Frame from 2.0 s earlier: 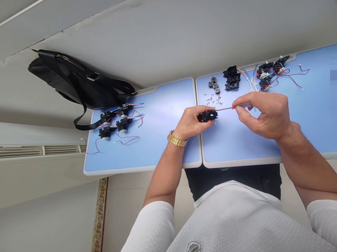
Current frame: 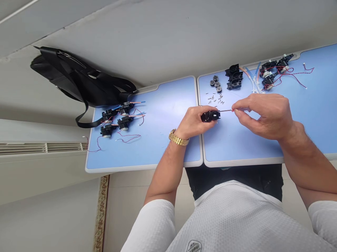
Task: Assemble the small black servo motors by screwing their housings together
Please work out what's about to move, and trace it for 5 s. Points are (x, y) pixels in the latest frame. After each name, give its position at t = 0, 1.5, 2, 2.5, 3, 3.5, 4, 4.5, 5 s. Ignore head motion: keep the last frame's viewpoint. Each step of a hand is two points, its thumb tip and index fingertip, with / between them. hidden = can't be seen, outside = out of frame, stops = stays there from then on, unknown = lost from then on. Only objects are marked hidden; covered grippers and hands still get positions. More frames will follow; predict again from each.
right hand: (238, 109)/(231, 113) (235, 106)/(241, 109) (234, 107)/(243, 110) (235, 105)/(243, 109) (236, 105)/(238, 107) (238, 104)/(236, 105) (235, 106)/(234, 103) (233, 108)/(241, 109) (234, 108)/(239, 111)

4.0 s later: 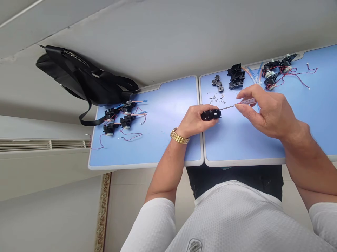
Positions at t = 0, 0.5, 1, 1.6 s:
right hand: (236, 106)/(236, 103) (234, 108)/(242, 109) (235, 108)/(241, 111) (236, 107)/(238, 108)

